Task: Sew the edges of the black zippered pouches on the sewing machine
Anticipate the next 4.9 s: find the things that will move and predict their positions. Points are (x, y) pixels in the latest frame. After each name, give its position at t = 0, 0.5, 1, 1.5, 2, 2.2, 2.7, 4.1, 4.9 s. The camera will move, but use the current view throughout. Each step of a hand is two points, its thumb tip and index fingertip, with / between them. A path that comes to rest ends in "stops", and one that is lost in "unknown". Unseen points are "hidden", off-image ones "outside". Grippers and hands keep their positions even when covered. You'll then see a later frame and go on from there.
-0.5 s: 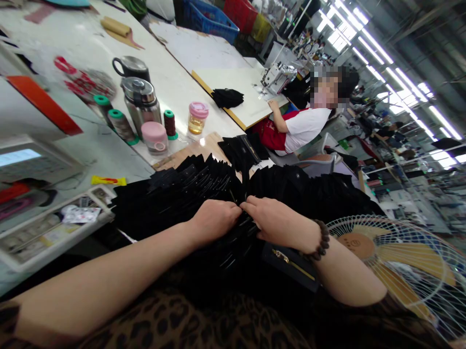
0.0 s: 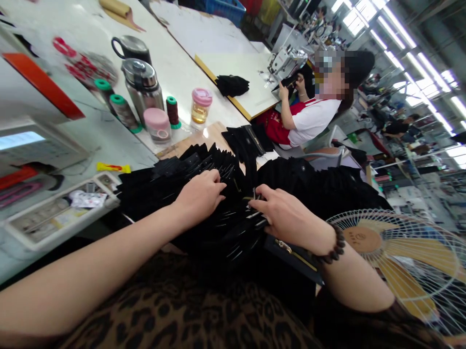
stack of black zippered pouches: (234, 231) (238, 238) (233, 231) (238, 237) (235, 240) (236, 240) (242, 254) (239, 251) (236, 246)
left hand: (223, 196)/(223, 190) (237, 213)/(241, 217) (233, 188)/(232, 186) (214, 202)/(220, 200) (220, 209)/(213, 207) (223, 206)/(219, 201) (228, 223)/(232, 224) (222, 218)/(222, 222) (212, 205)/(210, 198)
right hand: (261, 222)/(252, 209) (262, 228)/(246, 209) (260, 224)/(250, 210) (264, 238)/(251, 223) (259, 235)/(241, 213) (259, 236)/(243, 217) (246, 237)/(234, 199) (238, 226)/(231, 187) (236, 215)/(241, 210)

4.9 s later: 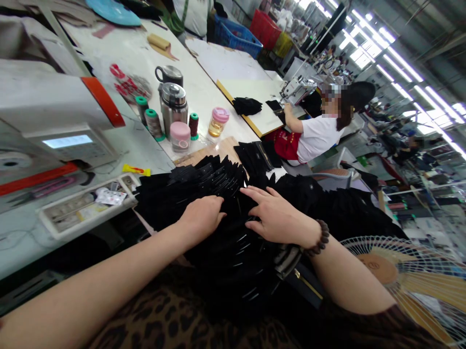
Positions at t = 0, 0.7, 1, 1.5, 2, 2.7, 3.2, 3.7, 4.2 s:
stack of black zippered pouches: (244, 257) (246, 256) (246, 257) (245, 255) (245, 254) (247, 256) (251, 248) (254, 244) (236, 224)
left hand: (223, 213)/(222, 206) (218, 205)/(216, 204) (234, 225)/(233, 230) (216, 210)/(216, 209) (227, 225)/(232, 227) (225, 208)/(221, 210) (259, 218)/(254, 220) (249, 233)/(249, 213) (237, 224)/(248, 217)
right hand: (246, 225)/(251, 221) (246, 230)/(248, 219) (245, 226)/(241, 210) (244, 224)/(242, 217) (244, 229)/(244, 218) (244, 230)/(247, 220) (257, 211)/(253, 208) (278, 264)/(285, 221) (246, 238)/(265, 208)

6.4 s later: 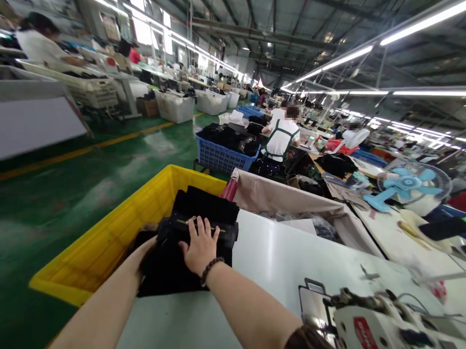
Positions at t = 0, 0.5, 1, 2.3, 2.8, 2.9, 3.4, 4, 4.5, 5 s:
stack of black zippered pouches: (191, 242) (216, 238) hidden hidden hidden hidden hidden hidden hidden hidden
right hand: (180, 243)/(190, 221) outside unknown

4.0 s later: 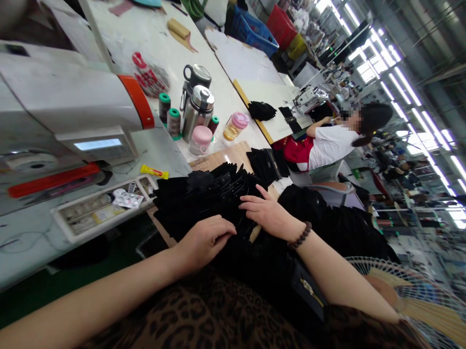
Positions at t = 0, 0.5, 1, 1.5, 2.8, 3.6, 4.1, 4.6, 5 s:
stack of black zippered pouches: (226, 211) (223, 211) (222, 212) (220, 212) (219, 213) (217, 217) stops
left hand: (230, 233)/(237, 236) (212, 215)/(214, 213) (216, 208)/(216, 210) (222, 216)/(225, 220) (228, 221)/(229, 224) (226, 225)/(228, 230) (208, 215)/(211, 211) (211, 209)/(212, 209) (219, 225)/(223, 228)
right hand: (249, 214)/(249, 220) (248, 209)/(244, 211) (248, 206)/(244, 209) (247, 211)/(245, 216) (250, 209)/(235, 203) (247, 210)/(241, 214) stops

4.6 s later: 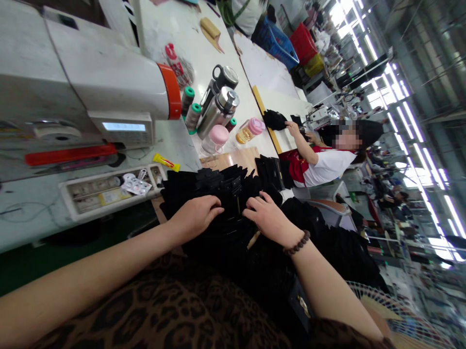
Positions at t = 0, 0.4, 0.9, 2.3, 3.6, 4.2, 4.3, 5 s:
stack of black zippered pouches: (227, 219) (229, 219) (226, 219) (223, 217) (221, 215) (221, 217) (221, 217) (216, 217)
left hand: (221, 210)/(220, 209) (226, 227)/(230, 231) (216, 213)/(217, 211) (212, 205)/(211, 194) (200, 202)/(202, 199) (203, 199)/(203, 195) (199, 201)/(201, 197) (192, 198)/(193, 193)
right hand: (253, 214)/(245, 216) (254, 214)/(247, 217) (252, 214)/(239, 212) (253, 215)/(240, 216) (251, 217)/(239, 218) (253, 215)/(236, 208) (251, 216)/(234, 210) (247, 215)/(230, 211)

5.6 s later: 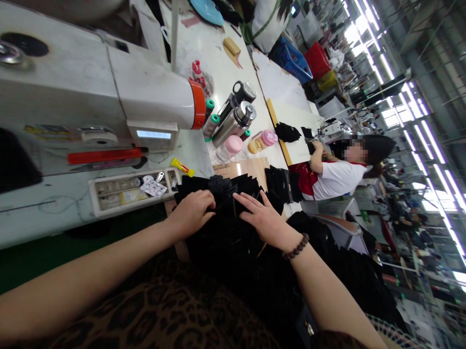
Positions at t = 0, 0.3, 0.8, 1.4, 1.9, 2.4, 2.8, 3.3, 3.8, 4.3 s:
left hand: (213, 213)/(213, 212) (219, 217)/(220, 221) (220, 214)/(218, 215) (202, 201)/(205, 197) (222, 212)/(224, 219) (210, 212)/(212, 213) (200, 200)/(200, 201) (209, 212)/(211, 212) (206, 212)/(201, 213) (236, 238)/(233, 225)
right hand: (253, 217)/(242, 221) (252, 216)/(240, 221) (251, 219)/(241, 220) (256, 221)/(233, 209) (248, 220)/(237, 223) (248, 217)/(234, 218) (249, 220)/(235, 221) (246, 219)/(234, 220) stops

